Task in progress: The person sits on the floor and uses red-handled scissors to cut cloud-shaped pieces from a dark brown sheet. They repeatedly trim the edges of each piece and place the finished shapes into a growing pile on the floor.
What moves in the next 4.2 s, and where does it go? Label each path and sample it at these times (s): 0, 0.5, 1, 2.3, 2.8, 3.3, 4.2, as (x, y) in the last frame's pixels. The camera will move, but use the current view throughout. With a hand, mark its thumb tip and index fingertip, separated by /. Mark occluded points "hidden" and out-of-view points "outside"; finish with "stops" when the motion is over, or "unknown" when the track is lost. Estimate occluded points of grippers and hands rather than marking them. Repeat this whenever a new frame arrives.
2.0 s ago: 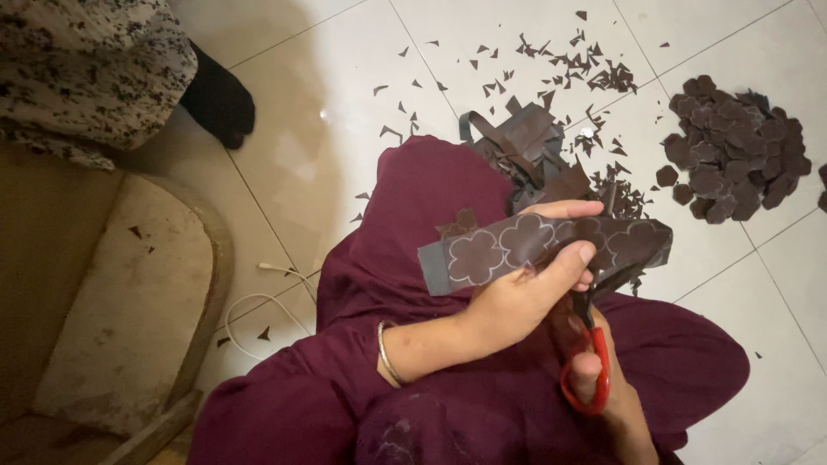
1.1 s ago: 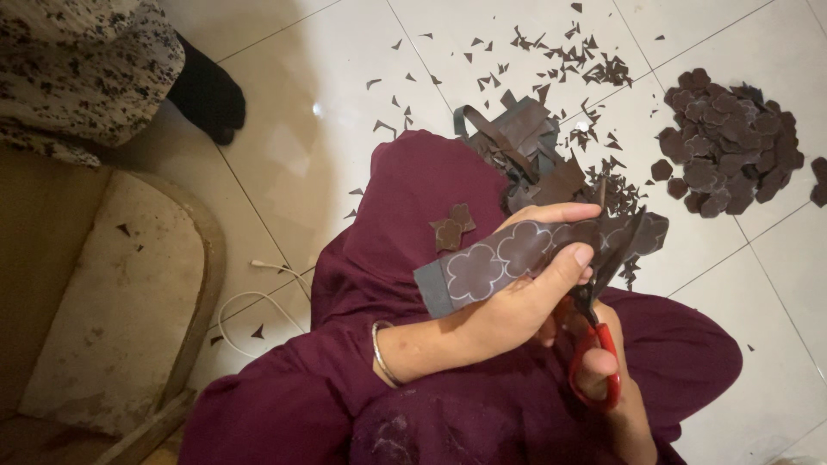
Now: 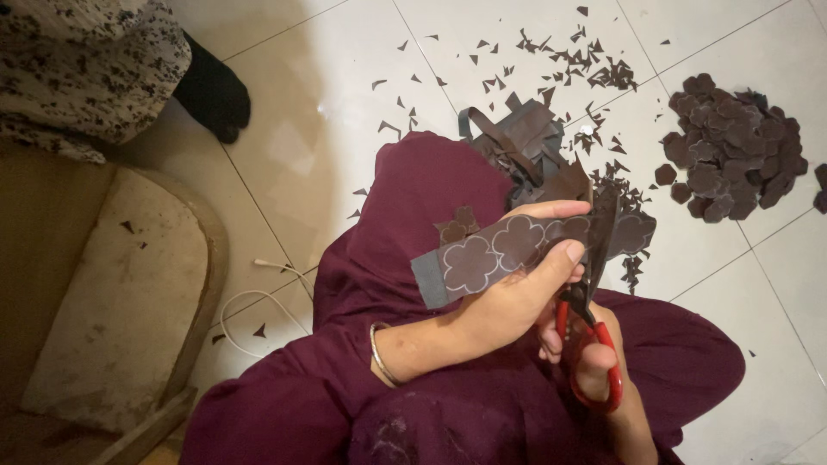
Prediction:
red-handled scissors: (581, 305) (578, 299) (508, 272) (489, 260) (574, 227) (614, 256) (573, 291)
dark brown strip with flower outlines: (532, 247) (519, 240) (448, 222) (416, 229) (472, 243) (515, 219) (536, 235)
left hand: (575, 248)/(584, 209) (565, 245)/(571, 205) (481, 220)/(477, 199) (459, 225)/(456, 206) (521, 251)/(522, 221) (527, 216)/(543, 186) (560, 234)/(568, 203)
right hand: (614, 359)/(547, 327) (615, 352)/(542, 321) (549, 284)/(487, 309) (527, 253)/(492, 299) (536, 257)/(534, 262) (612, 290)/(559, 252) (580, 332)/(556, 280)

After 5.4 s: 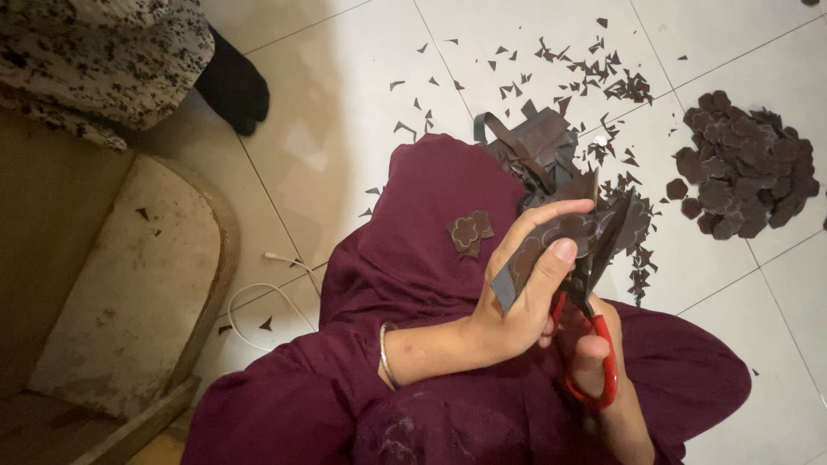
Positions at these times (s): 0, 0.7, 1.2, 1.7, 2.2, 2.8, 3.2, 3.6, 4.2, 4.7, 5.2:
red-handled scissors: (580, 296) (583, 294) (583, 292) (576, 289) (535, 268) (495, 262) (618, 230) (664, 262) (583, 302) stops
dark brown strip with flower outlines: (558, 239) (558, 237) (556, 235) (539, 226) (482, 217) (424, 217) (521, 242) (568, 233) (591, 233) stops
left hand: (564, 244)/(582, 208) (561, 242)/(582, 209) (562, 238)/(583, 206) (545, 230)/(562, 199) (496, 215)/(501, 181) (436, 220)/(435, 191) (550, 250)/(556, 224) (557, 236)/(582, 202) (582, 249)/(586, 186) (595, 260)/(591, 198) (590, 258)/(570, 177)
right hand: (606, 350)/(541, 310) (610, 346)/(545, 309) (612, 344)/(550, 320) (602, 325)/(546, 319) (555, 273)/(524, 323) (523, 254)/(498, 301) (572, 262)/(560, 259) (643, 289)/(602, 272) (587, 359)/(545, 274) (594, 357)/(549, 265) (605, 363)/(542, 270)

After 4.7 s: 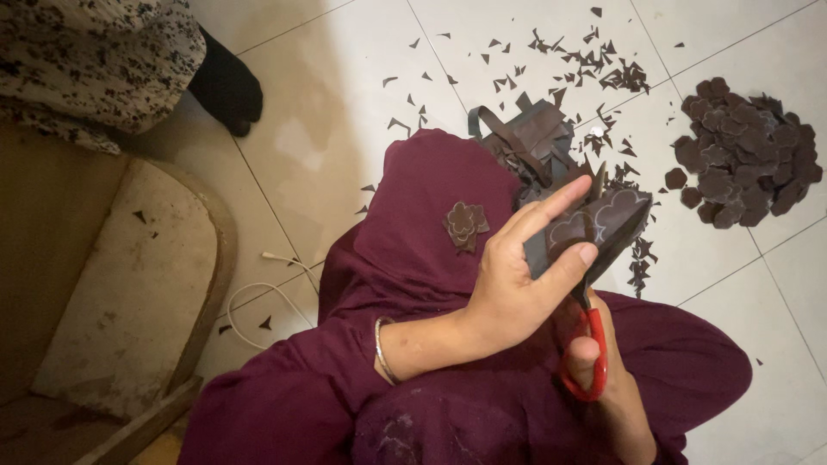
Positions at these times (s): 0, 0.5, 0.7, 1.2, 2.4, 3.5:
dark brown strip with flower outlines: (587, 226) (586, 228) (585, 228) (582, 227) (585, 223) (569, 231)
left hand: (589, 251)/(583, 189) (584, 250)/(562, 168) (584, 249)/(559, 175) (581, 250)/(559, 172) (583, 248)/(566, 169) (580, 250)/(559, 156)
right hand: (591, 349)/(546, 258) (601, 354)/(539, 263) (603, 352)/(536, 274) (606, 356)/(538, 293) (616, 350)/(560, 322) (640, 343)/(574, 335)

